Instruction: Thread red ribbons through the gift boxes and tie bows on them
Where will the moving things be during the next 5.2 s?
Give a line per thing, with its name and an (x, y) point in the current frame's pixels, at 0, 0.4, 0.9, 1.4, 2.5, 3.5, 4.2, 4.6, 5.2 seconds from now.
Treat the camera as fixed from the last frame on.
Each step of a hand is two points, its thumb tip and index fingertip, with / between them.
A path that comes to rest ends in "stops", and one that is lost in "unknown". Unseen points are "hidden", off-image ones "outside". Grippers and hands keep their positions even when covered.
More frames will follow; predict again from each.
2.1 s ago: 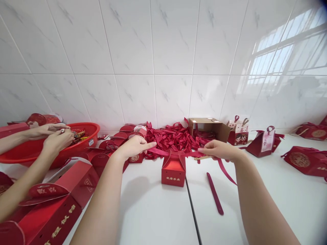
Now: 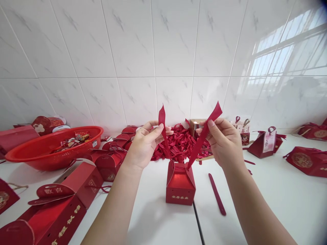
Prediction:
small red gift box with gold lettering: (180, 185) (181, 185) (180, 188) (178, 184) (178, 184) (178, 184) (178, 188) (179, 189) (187, 219)
red satin ribbon: (194, 156) (194, 154) (195, 155) (190, 163) (176, 161) (180, 172) (177, 175) (178, 178) (186, 186)
left hand: (165, 126)/(162, 125) (164, 125)/(161, 124) (154, 123)/(150, 122) (174, 134)/(169, 131) (170, 136)/(171, 136) (164, 168)/(161, 169) (169, 172)/(160, 177) (163, 193)/(161, 195) (181, 185)/(188, 179)
right hand: (211, 122)/(210, 125) (208, 122)/(206, 126) (216, 118)/(216, 123) (194, 128)/(195, 129) (182, 148)/(170, 146) (195, 161)/(192, 165) (191, 173)/(200, 173) (197, 172)/(204, 185) (184, 187)/(187, 192)

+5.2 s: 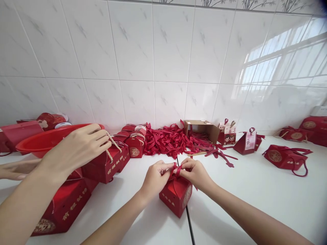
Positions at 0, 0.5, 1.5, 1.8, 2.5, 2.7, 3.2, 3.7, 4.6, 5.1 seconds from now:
small red gift box with gold lettering: (176, 193) (175, 193) (178, 190) (179, 191) (179, 188) (179, 187) (181, 190) (252, 159) (256, 146) (256, 146)
red satin ribbon: (176, 170) (178, 172) (175, 178) (177, 180) (177, 175) (177, 175) (179, 176) (253, 149) (263, 141) (263, 141)
left hand: (172, 169)/(178, 166) (172, 172)/(182, 173) (171, 177)/(168, 181) (174, 177)/(170, 183) (167, 172)/(162, 177) (167, 172)/(163, 178) (169, 174)/(168, 162) (169, 184)/(167, 169) (171, 190)/(170, 170) (163, 177)/(158, 161)
right hand: (174, 170)/(176, 174) (181, 176)/(185, 174) (190, 171)/(190, 176) (190, 171)/(189, 177) (194, 176)/(198, 182) (194, 178)/(200, 183) (192, 202)/(183, 166) (248, 154)/(273, 148) (173, 154)/(174, 147) (173, 143)/(169, 138)

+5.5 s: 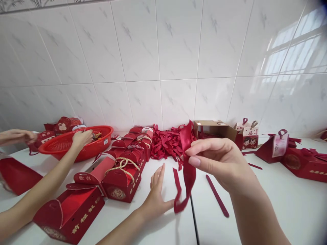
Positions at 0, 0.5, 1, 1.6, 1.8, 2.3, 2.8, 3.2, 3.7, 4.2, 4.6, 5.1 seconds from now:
red gift box with gold rope handles: (123, 181) (123, 181) (125, 182) (161, 191) (173, 191) (172, 191) (175, 190) (173, 190) (168, 198) stops
red satin ribbon: (189, 174) (187, 178) (226, 158) (247, 172) (242, 176) (206, 190) (202, 198) (202, 195) (201, 194) (200, 194) (197, 193) (194, 190)
left hand: (176, 197)/(162, 165) (165, 240)/outside (128, 176)/(109, 161) (160, 189)/(155, 172) (165, 168)/(163, 171) (164, 180)/(165, 168) (167, 187)/(173, 178) (170, 196)/(174, 177) (170, 183)/(171, 180) (170, 180)/(173, 181) (162, 171)/(163, 174) (157, 169)/(162, 172)
right hand: (188, 163)/(188, 154) (204, 127)/(209, 123) (272, 119)/(276, 117) (260, 118)/(261, 118) (239, 122)/(242, 127) (181, 174)/(180, 177) (211, 193)/(206, 199) (188, 170)/(199, 175) (180, 173)/(185, 180) (177, 175)/(183, 179) (166, 169)/(163, 165) (170, 158)/(171, 163)

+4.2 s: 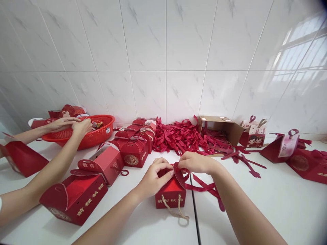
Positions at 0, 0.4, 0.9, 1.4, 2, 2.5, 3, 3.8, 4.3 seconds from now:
red gift box with gold rope handles: (171, 189) (170, 188) (171, 187) (172, 188) (179, 187) stops
red satin ribbon: (203, 186) (202, 186) (201, 182) (204, 159) (191, 179) (187, 182) (186, 170) (192, 174) (194, 176)
left hand: (173, 171)/(176, 172) (165, 162)/(167, 165) (161, 160)/(166, 163) (171, 185)/(170, 172) (168, 173)/(163, 163) (162, 162)/(164, 163) (144, 173)/(147, 169) (169, 168)/(161, 174) (168, 169)/(157, 173)
right hand: (180, 167)/(187, 171) (170, 160)/(167, 156) (176, 149)/(177, 154) (270, 119)/(265, 121) (171, 163)/(178, 166) (169, 166)/(175, 168) (192, 154)/(193, 163) (196, 173)/(202, 180) (204, 175)/(215, 185)

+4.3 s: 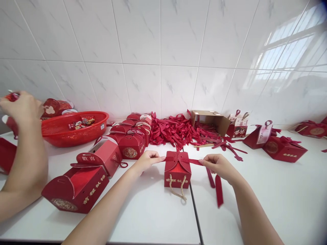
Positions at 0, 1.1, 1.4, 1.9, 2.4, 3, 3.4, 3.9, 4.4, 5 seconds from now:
red gift box with gold rope handles: (177, 171) (177, 171) (178, 171) (178, 171) (178, 171) (178, 171) (178, 174) (179, 176) stops
red satin ribbon: (190, 161) (180, 157) (179, 160) (179, 158) (178, 158) (180, 154) (186, 153) (189, 150) stops
left hand: (166, 158)/(156, 162) (155, 155)/(143, 156) (157, 164)/(144, 165) (158, 164)/(153, 163) unknown
right hand: (199, 160)/(207, 168) (205, 153)/(222, 161) (201, 160)/(219, 164) (203, 157)/(210, 161) (192, 177)/(191, 177) (211, 150)/(211, 149) (210, 124)/(206, 124) (206, 110)/(200, 112) (209, 105)/(203, 108) (221, 100)/(217, 105)

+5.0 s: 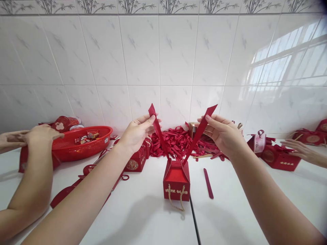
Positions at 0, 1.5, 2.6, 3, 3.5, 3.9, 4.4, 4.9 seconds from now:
red satin ribbon: (186, 158) (173, 152) (180, 174) (176, 174) stops
left hand: (158, 117)/(159, 116) (169, 141)/(172, 138) (160, 173)/(159, 170) (170, 177)/(167, 170) (171, 177)/(170, 174) (172, 177)/(173, 175) (172, 176)/(173, 175) (161, 178)/(161, 179)
right hand: (206, 116)/(204, 120) (180, 149)/(171, 149) (201, 166)/(198, 167) (182, 173)/(180, 165) (182, 179)/(175, 177) (181, 178)/(177, 179) (178, 173)/(180, 177) (196, 180)/(201, 189)

